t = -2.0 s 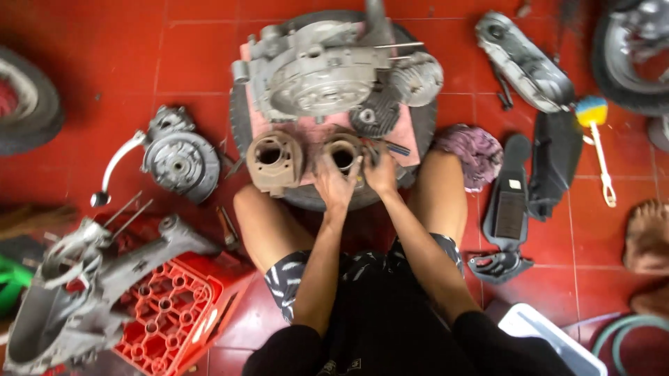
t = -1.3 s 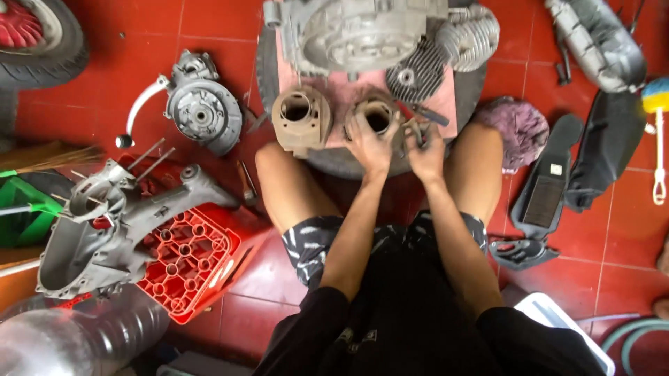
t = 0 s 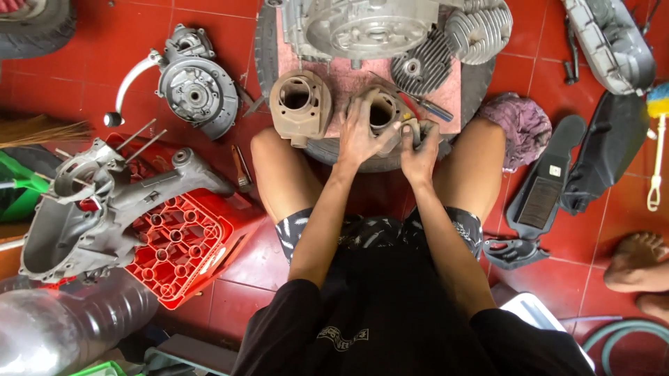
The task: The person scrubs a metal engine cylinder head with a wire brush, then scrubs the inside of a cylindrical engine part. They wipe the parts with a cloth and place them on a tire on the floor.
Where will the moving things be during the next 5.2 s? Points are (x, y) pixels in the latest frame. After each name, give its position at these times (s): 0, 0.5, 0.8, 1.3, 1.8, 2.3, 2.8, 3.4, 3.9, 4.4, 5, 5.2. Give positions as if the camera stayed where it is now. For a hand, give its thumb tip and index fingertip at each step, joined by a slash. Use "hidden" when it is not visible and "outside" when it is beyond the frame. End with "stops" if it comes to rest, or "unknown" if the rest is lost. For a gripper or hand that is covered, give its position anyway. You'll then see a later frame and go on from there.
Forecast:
folded gray abrasive cloth: (415, 132) (417, 123) (409, 122) (401, 125) (409, 114) (412, 132) (407, 118) (404, 121) (404, 125) (402, 121) (409, 118) (410, 117)
left hand: (400, 127)/(378, 91) (386, 124)/(369, 103) (366, 107)/(373, 106) (366, 104)/(371, 116) (372, 106)/(374, 114) (365, 105)/(373, 117) (365, 101)/(366, 120) (359, 104)/(367, 121) (363, 96)/(365, 115) (351, 99)/(366, 117) (394, 128)/(377, 97) (400, 123)/(372, 102)
right hand: (407, 129)/(416, 128) (403, 114)/(413, 119) (399, 117)/(405, 123) (393, 127)/(403, 122) (402, 120)/(407, 113) (401, 126)/(408, 121) (397, 120)/(403, 117) (393, 119)/(401, 120) (394, 123)/(402, 120) (391, 114)/(399, 118) (396, 118)/(403, 120) (398, 120)/(403, 124)

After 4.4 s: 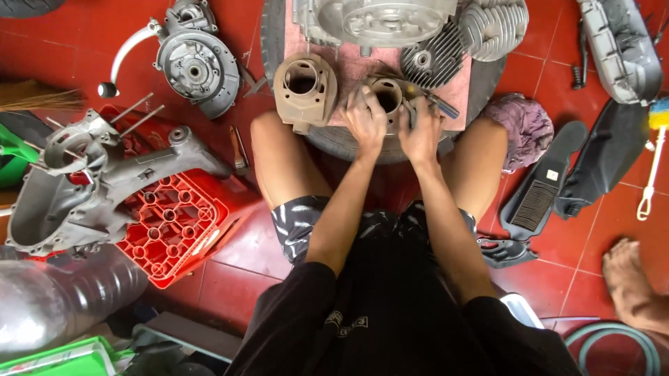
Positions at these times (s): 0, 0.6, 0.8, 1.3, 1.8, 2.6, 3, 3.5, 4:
folded gray abrasive cloth: (411, 114) (418, 112) (420, 111) (416, 103) (410, 88) (417, 102) (410, 95) (399, 75) (406, 86)
left hand: (363, 87)/(376, 107) (402, 121)/(388, 87) (409, 116)/(383, 93) (377, 92)/(381, 100) (373, 93)/(376, 109) (374, 89)/(379, 105) (373, 91)/(377, 108) stops
right hand: (400, 106)/(408, 111) (405, 110)/(412, 113) (408, 112)/(412, 117) (407, 104)/(411, 102) (401, 93)/(410, 91) (406, 102)/(419, 89) (400, 103)/(415, 101) (389, 91)/(402, 85) (395, 94)/(411, 92)

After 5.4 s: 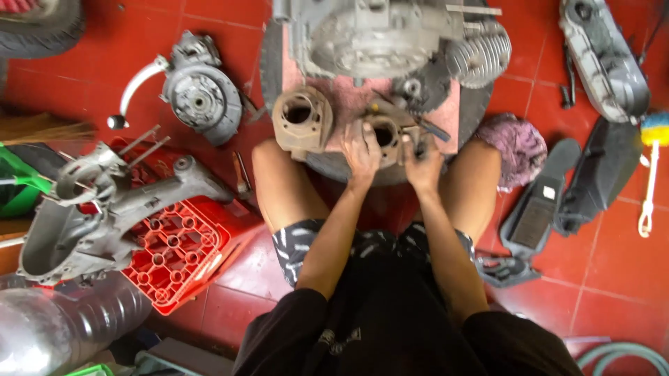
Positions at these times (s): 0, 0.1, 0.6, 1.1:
folded gray abrasive cloth: (418, 144) (412, 116) (403, 97) (412, 126)
left hand: (366, 120)/(370, 135) (366, 120)/(372, 136) (363, 115)/(368, 133) (372, 108)/(378, 105)
right hand: (404, 132)/(414, 133) (406, 119)/(417, 122) (398, 111)/(409, 101) (403, 127)/(414, 124)

